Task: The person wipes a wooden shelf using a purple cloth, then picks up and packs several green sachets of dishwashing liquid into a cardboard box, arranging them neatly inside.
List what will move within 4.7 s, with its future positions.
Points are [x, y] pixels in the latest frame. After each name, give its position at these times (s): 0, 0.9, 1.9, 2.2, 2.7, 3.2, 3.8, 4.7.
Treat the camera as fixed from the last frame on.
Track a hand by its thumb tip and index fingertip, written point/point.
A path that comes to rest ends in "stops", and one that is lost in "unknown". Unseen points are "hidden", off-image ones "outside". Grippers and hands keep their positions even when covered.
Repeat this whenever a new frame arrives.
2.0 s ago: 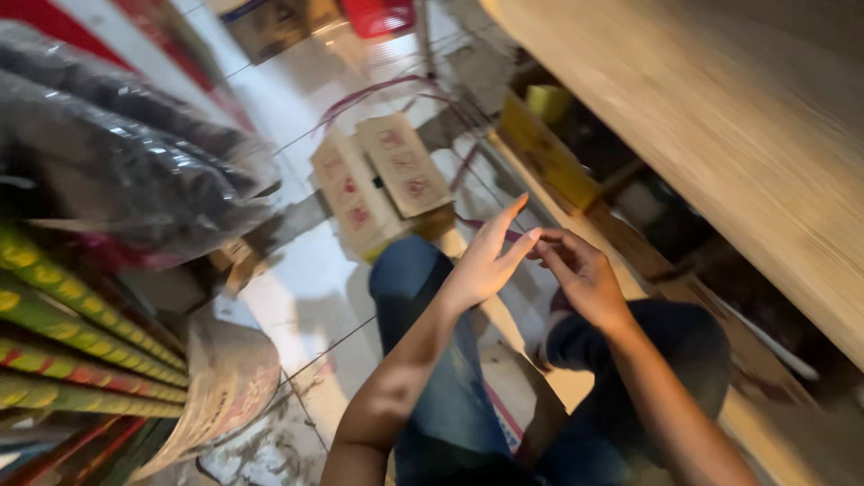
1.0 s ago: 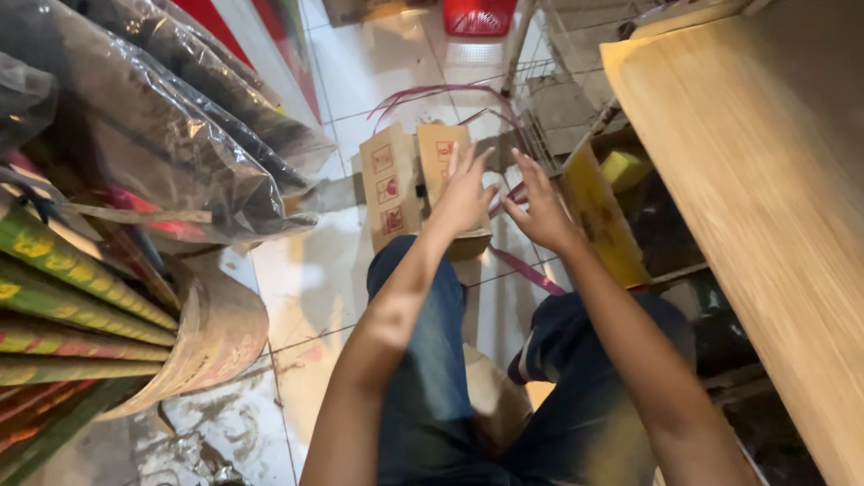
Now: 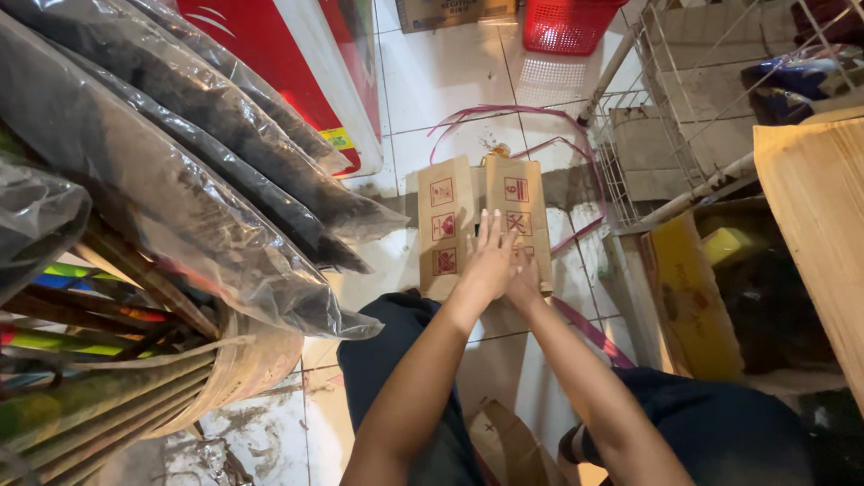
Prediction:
cardboard box with red symbols: [482, 224] [518, 255] [516, 246] [515, 248] [517, 248] [522, 246] [506, 245] [494, 249]
left hand: [518, 271]/[515, 228] [498, 284]/[498, 248] [489, 279]/[491, 272] [481, 279]/[482, 268] [465, 240]/[457, 213] [455, 281]/[460, 244] [450, 283]/[447, 253] [459, 282]/[459, 251]
right hand: [485, 267]/[497, 234] [597, 305]/[613, 263] [577, 295]/[575, 259] [580, 290]/[580, 266] [584, 294]/[582, 270] [633, 268]/[627, 231] [601, 284]/[586, 252] [516, 279]/[535, 251]

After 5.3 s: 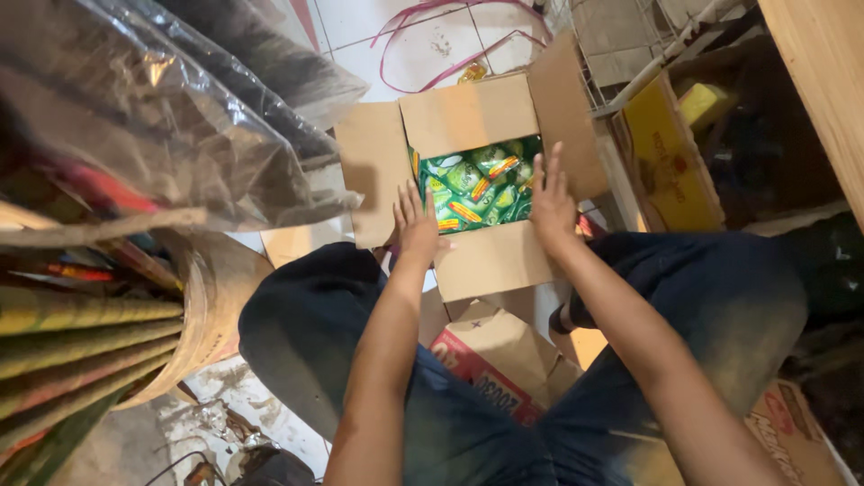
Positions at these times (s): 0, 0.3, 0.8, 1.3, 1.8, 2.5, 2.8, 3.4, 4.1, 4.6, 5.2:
cardboard box with red symbols: [475, 182] [484, 183] [484, 159] [480, 153] [476, 139] [480, 142] [476, 156] [499, 138] stops
left hand: [457, 246]/[425, 188] [457, 253]/[418, 182] [468, 245]/[413, 180] [470, 247]/[413, 184] [474, 243]/[416, 179] [472, 244]/[421, 186] [467, 243]/[441, 200] [487, 233]/[468, 188] [478, 235]/[451, 194] [476, 234]/[462, 188] [558, 167]/[564, 132]
right hand: [538, 210]/[545, 155] [535, 208]/[571, 159] [488, 156]/[497, 131] [477, 152]/[479, 112] [479, 102]/[485, 66] [488, 162]/[496, 118] [503, 188]/[525, 150] [505, 216]/[507, 154] [503, 204]/[465, 173] [496, 195]/[470, 180] [562, 185]/[576, 144]

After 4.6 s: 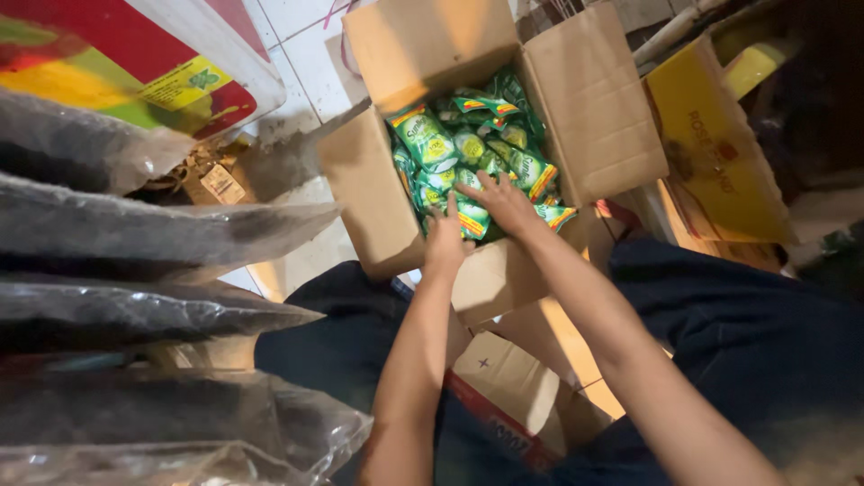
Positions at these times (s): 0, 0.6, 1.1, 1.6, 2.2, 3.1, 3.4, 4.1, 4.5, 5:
green Sunlight sachet: hidden [564, 172] hidden outside outside outside outside outside outside outside
pair of green Sunlight sachets: hidden [592, 216] hidden outside outside outside outside outside outside outside
left hand: [470, 245]/[448, 193] [572, 211]/[578, 168] unknown
right hand: [488, 197]/[457, 183] [575, 224]/[593, 178] unknown

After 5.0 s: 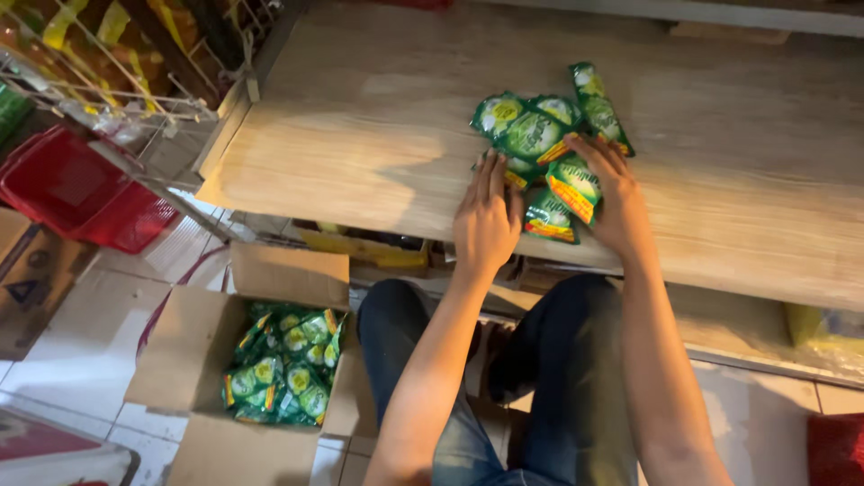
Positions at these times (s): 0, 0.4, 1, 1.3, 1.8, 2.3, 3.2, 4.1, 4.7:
green Sunlight sachet: [520, 128] [533, 133] [537, 141] [541, 138] [532, 140] [537, 143] [526, 156] [541, 165] [505, 113]
green Sunlight sachet: [553, 113] [553, 114] [563, 129] [567, 128] [563, 136] [569, 132] [562, 139] [523, 177] [523, 177]
pair of green Sunlight sachets: [567, 193] [578, 188] [607, 184] [625, 180] [682, 163] [653, 188] stops
green Sunlight sachet: [599, 108] [606, 113] [624, 120] [634, 112] [618, 118] stops
left hand: [510, 184]/[499, 156] [511, 186]/[501, 156] [554, 175]/[546, 125] [573, 198]/[550, 125] [563, 193]/[535, 124] [520, 133]/[522, 119] [497, 138]/[488, 119] [490, 142]/[490, 142] [460, 144]/[462, 150]
right hand: [561, 196]/[568, 135] [587, 191]/[596, 144] [628, 215]/[615, 167] [661, 216]/[666, 146] [605, 159]/[611, 141] [558, 134]/[558, 108] [540, 167]/[553, 137] [566, 139]/[582, 125] [515, 175]/[511, 164]

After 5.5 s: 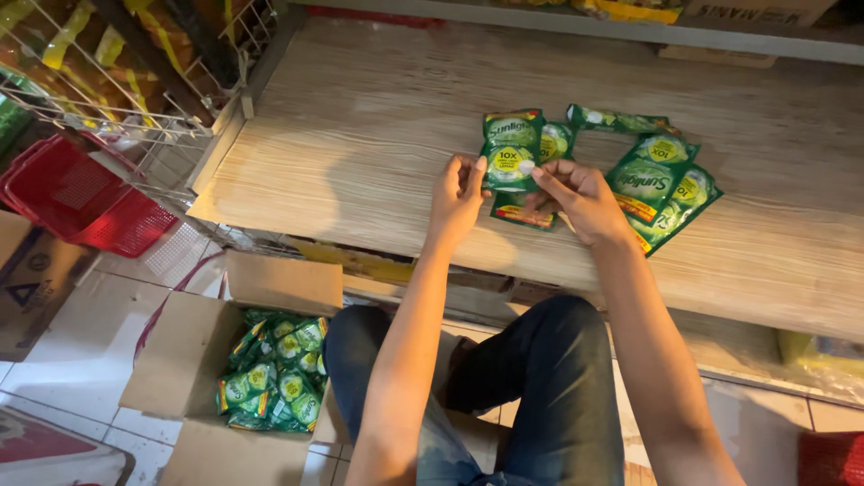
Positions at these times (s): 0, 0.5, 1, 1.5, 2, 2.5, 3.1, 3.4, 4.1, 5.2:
green Sunlight sachet: [512, 150] [441, 146] [346, 186] [272, 119] [261, 99] [242, 76] stops
green Sunlight sachet: [537, 178] [537, 178] [537, 178] [537, 178] [537, 178] [537, 178] [537, 178] [515, 179] [441, 190] [419, 189]
green Sunlight sachet: [519, 164] [519, 164] [519, 164] [519, 164] [519, 164] [519, 164] [519, 164] [519, 164] [537, 165] [526, 174]
left hand: [484, 158]/[482, 172] [421, 186]/[411, 158] [325, 189]/[328, 194] [264, 202]/[243, 165] [276, 204]/[251, 170] [282, 186]/[264, 154] [497, 227]/[469, 194] [490, 223]/[461, 192] [418, 210]/[408, 170] [441, 240]/[424, 203]
right hand: [538, 173]/[534, 178] [471, 199]/[480, 193] [352, 205]/[358, 197] [284, 154]/[291, 126] [282, 139]/[292, 122] [343, 183]/[336, 153] [548, 196]/[553, 180] [525, 207]/[528, 190] [554, 200]/[562, 178] [460, 218]/[462, 201]

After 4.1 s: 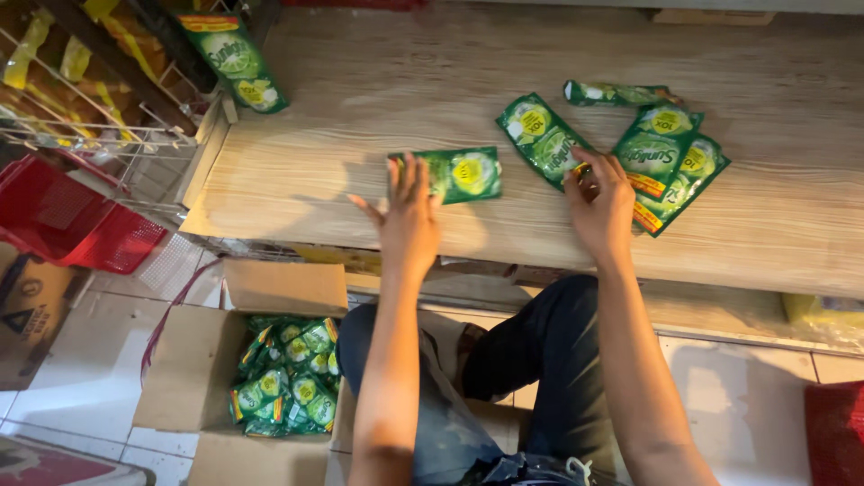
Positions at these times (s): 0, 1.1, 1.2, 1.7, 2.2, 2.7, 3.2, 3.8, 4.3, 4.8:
green Sunlight sachet: [448, 175] [426, 177] [424, 175] [435, 177] [454, 174] [465, 183] [428, 172] [305, 171] [228, 125] [219, 118]
left hand: [430, 198]/[417, 158] [457, 226]/[438, 189] [454, 222]/[436, 189] [438, 226]/[412, 186] [437, 172]/[408, 150] [445, 182]/[445, 169] [396, 176]/[394, 159] [277, 218]/[228, 186] [250, 213]/[229, 183] [249, 210]/[233, 186]
right hand: [568, 175]/[575, 152] [476, 201]/[477, 184] [478, 200]/[479, 186] [478, 209]/[483, 199] [488, 193]/[491, 165] [496, 195]/[497, 173] [463, 179]/[461, 179] [328, 200]/[341, 191] [254, 158]/[268, 148] [248, 155]/[260, 144]

